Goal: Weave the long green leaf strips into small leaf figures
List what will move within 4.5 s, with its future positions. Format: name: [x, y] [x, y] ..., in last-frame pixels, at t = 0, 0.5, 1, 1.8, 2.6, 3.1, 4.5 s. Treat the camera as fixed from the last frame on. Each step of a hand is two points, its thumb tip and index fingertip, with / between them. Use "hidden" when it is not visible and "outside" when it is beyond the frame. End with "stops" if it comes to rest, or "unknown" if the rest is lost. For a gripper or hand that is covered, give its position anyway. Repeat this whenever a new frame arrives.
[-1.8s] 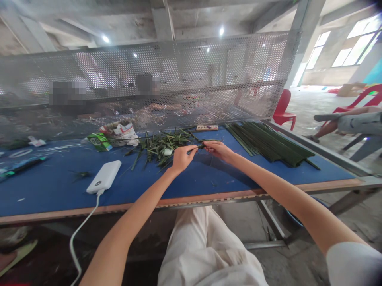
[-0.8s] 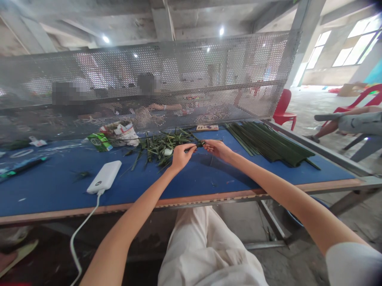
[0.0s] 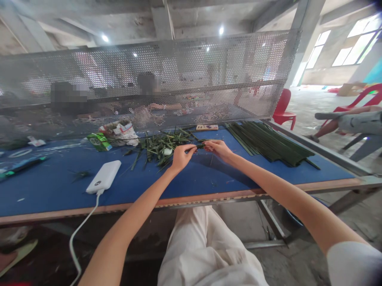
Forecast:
left hand: [197, 147]/[199, 149] [197, 147]/[198, 149] [198, 148]/[199, 150] [197, 146]/[196, 147] [196, 148]/[196, 149] [193, 148]/[191, 148] [198, 147]/[195, 151]
right hand: [204, 142]/[203, 143] [203, 142]/[202, 145] [203, 143]/[202, 143] [201, 143]/[206, 149] [195, 153]/[197, 160] [202, 148]/[197, 141] [197, 149]/[199, 154]

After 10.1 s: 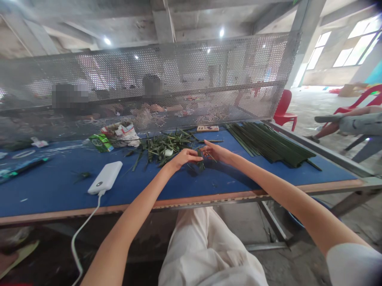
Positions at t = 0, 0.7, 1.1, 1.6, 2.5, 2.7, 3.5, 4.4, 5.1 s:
small woven green leaf figure: [200, 160] [200, 160] [200, 160] [200, 160] [200, 161] [200, 160] [194, 157] [188, 153] [187, 153]
small scissors: hidden hidden hidden hidden hidden hidden hidden [206, 140] [199, 147]
left hand: [204, 160]/[199, 161] [203, 160]/[199, 161] [203, 160]/[199, 161] [203, 160]/[196, 162] [204, 162]/[193, 162] [203, 160]/[194, 161] [197, 151]/[197, 151] [191, 143]/[190, 145] [192, 145]/[191, 146]
right hand: [203, 142]/[200, 151] [201, 148]/[203, 152] [201, 148]/[204, 153] [200, 149]/[204, 154] [200, 147]/[208, 153] [201, 145]/[207, 152] [203, 144]/[208, 153] [206, 142]/[205, 143] [200, 147]/[202, 153]

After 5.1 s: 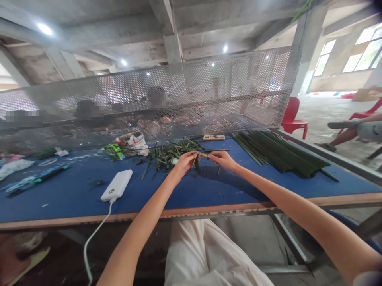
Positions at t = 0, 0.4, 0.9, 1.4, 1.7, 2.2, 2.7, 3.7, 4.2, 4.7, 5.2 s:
small woven green leaf figure: [195, 161] [196, 161] [196, 160] [198, 160] [199, 159] [194, 161] [195, 159] [189, 154] hidden hidden hidden
small scissors: [207, 156] [206, 155] [207, 155] [208, 156] [209, 156] [238, 131] [213, 152] [220, 148] [223, 164] [230, 160] [230, 160]
left hand: [199, 153]/[199, 154] [196, 151]/[199, 154] [201, 155]/[200, 155] [205, 157]/[202, 163] [207, 157]/[204, 164] [203, 157]/[201, 161] [196, 151]/[196, 152] [195, 150]/[193, 148] [202, 162]/[204, 165] [175, 156]/[171, 149] [186, 188]/[185, 179]
right hand: [208, 156]/[210, 161] [208, 155]/[208, 160] [208, 154]/[209, 159] [208, 158]/[211, 162] [209, 157]/[210, 158] [235, 136]/[233, 139] [213, 156]/[214, 157] [219, 144]/[220, 152] [219, 154]/[219, 168] [236, 175]/[239, 188] [254, 161]/[255, 162]

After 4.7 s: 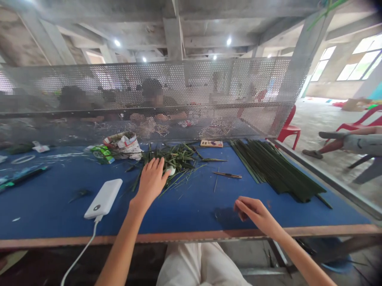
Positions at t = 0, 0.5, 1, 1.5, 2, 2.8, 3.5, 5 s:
long green leaf strip: hidden hidden [243, 160] [236, 165] [203, 195] [191, 167] [189, 173] [189, 176]
left hand: [171, 171]/[168, 161] [182, 206]/[181, 195] [192, 215]/[193, 206] [214, 203]/[214, 199] [209, 196]/[207, 193] [206, 197]/[206, 193] [203, 195]/[204, 196] [212, 208]/[211, 199]
right hand: [237, 200]/[238, 212] [253, 177]/[253, 177] [254, 177]/[255, 176] [241, 184]/[239, 186] [207, 204]/[206, 205] [205, 209]/[208, 206] [205, 211]/[200, 195] [208, 205]/[201, 194]

